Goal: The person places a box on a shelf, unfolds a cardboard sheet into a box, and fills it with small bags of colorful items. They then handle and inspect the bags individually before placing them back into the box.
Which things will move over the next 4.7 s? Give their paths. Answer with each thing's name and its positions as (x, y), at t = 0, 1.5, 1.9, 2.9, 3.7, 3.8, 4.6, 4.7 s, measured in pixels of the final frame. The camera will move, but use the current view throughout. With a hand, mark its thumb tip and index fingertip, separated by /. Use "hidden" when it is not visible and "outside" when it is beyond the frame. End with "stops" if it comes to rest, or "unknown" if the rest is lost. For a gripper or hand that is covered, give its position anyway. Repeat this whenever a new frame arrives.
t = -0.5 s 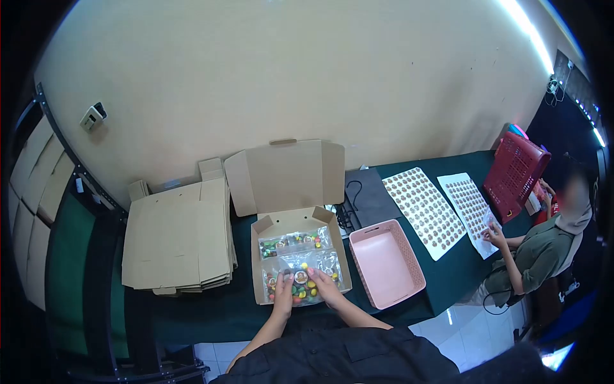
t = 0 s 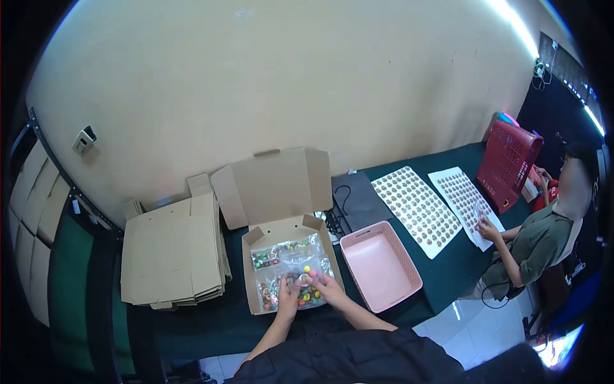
clear bag of colorful candies: (304, 285) (305, 285) (306, 288) (313, 299) (301, 289) (299, 287) (303, 295) (301, 300)
left hand: (295, 278)/(295, 272) (314, 290)/(298, 275) (297, 280)/(297, 276) (296, 286)/(292, 268) (293, 286)/(293, 283) (290, 285)/(293, 280) (296, 286)/(299, 279) (290, 284)/(298, 280)

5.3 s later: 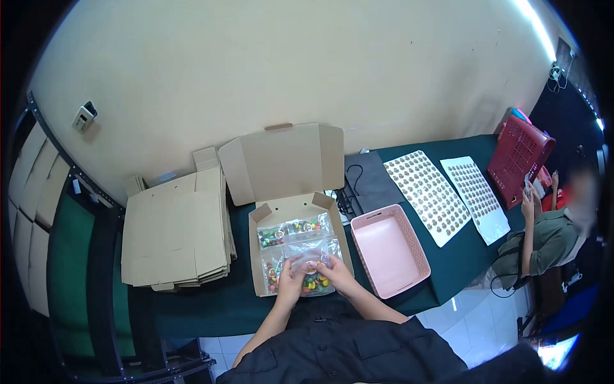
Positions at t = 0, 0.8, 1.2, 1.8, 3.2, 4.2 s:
left hand: (298, 263)/(303, 257) (300, 267)/(299, 261) (281, 263)/(284, 257) (302, 272)/(305, 269) (303, 270)/(298, 257) (310, 273)/(306, 263)

